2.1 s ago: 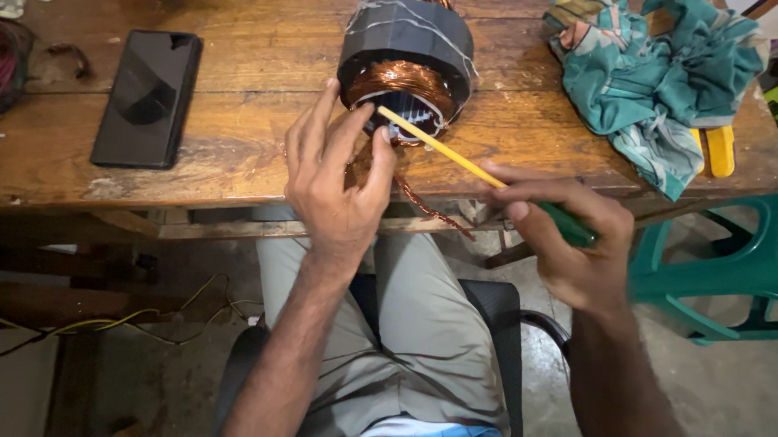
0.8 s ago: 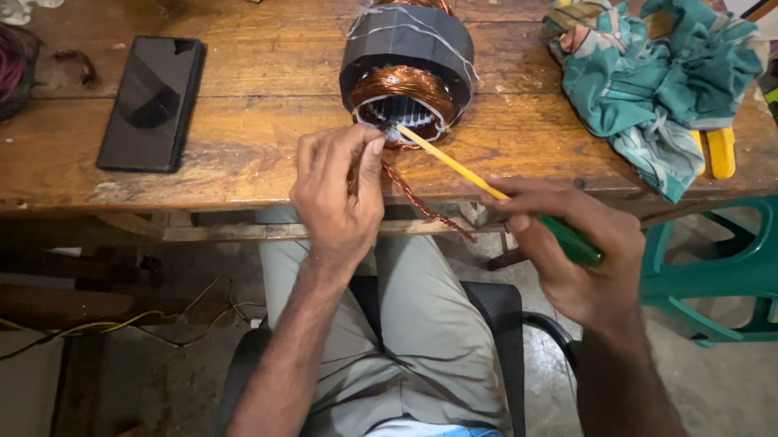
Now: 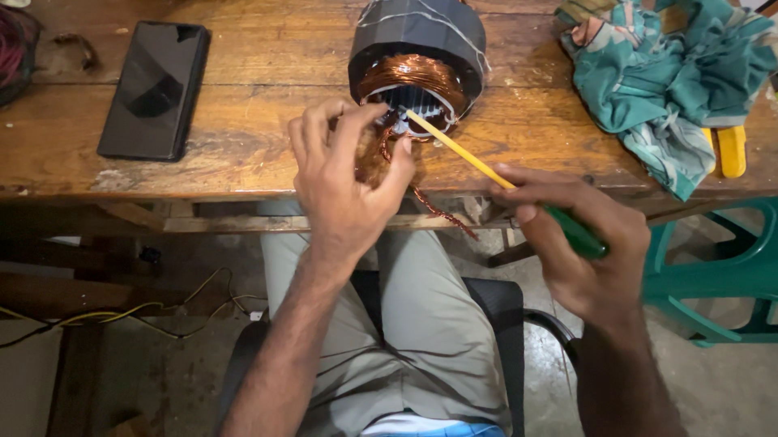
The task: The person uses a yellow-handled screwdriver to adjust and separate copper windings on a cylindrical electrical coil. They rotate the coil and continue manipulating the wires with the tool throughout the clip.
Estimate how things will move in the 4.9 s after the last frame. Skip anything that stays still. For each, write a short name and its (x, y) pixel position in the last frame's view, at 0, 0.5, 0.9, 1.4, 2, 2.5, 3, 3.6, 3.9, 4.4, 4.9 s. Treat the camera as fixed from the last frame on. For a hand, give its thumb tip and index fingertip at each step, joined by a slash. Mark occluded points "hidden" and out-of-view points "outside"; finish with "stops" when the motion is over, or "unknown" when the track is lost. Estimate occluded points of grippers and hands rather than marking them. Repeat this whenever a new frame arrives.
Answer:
yellow screwdriver with green handle: (507, 185) (502, 167) (542, 173) (563, 176) (532, 182) (511, 195) (630, 143) (579, 117) (574, 114) stops
left hand: (401, 148)/(380, 113) (401, 141)/(385, 108) (402, 141)/(386, 105) (406, 144)/(394, 135) (386, 155)/(359, 170) (399, 151)/(390, 132) (382, 188)/(336, 105) (408, 156)/(409, 130) (423, 159)/(426, 120) (417, 151)/(416, 126) (410, 159)/(419, 125)
right hand: (523, 204)/(515, 189) (528, 187)/(516, 178) (591, 183)/(573, 183) (606, 185)/(591, 174) (556, 195)/(544, 187) (527, 213)/(515, 206) (712, 170)/(703, 160) (607, 137)/(622, 130) (439, 202)/(458, 141) (428, 143)/(428, 130) (418, 225)/(415, 203)

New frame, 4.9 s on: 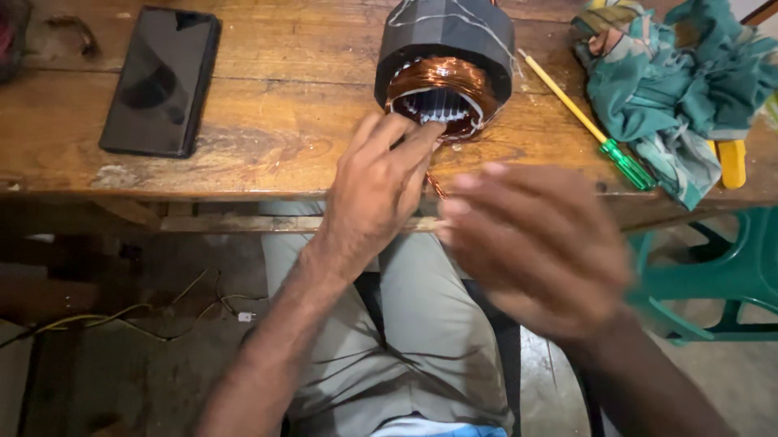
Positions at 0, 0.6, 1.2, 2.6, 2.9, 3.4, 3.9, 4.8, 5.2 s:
left hand: (423, 161)/(435, 127) (425, 161)/(441, 125) (416, 164)/(439, 125) (425, 158)/(438, 129) (415, 155)/(438, 128) (419, 164)/(436, 134) (420, 158)/(436, 133) (407, 158)/(404, 103) (407, 154)/(403, 116)
right hand: (442, 229)/(446, 208) (460, 168)/(452, 133) (455, 156)/(450, 177) (468, 188)/(472, 145) (468, 163)/(460, 169) (475, 175)/(476, 145) (480, 179)/(502, 142) (724, 211)/(686, 195) (687, 227)/(699, 220)

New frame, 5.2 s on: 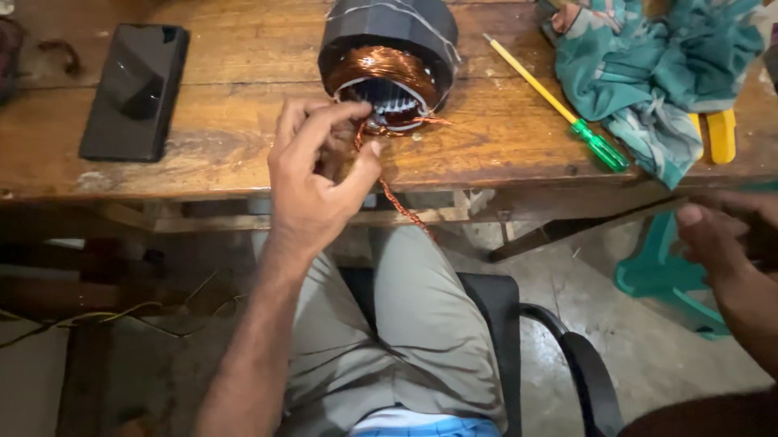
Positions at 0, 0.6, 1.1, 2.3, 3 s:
yellow screwdriver with green handle: (556, 103) (556, 103) (562, 109) (702, 132) (725, 135)
left hand: (374, 147)/(364, 109) (351, 129)/(345, 132) (370, 138)/(360, 118) (374, 137)/(366, 107) (374, 138)/(365, 110)
right hand: (682, 209)/(700, 201) (624, 151)/(635, 128) (593, 149)/(615, 123) (769, 166)/(730, 149) (763, 149)/(723, 129)

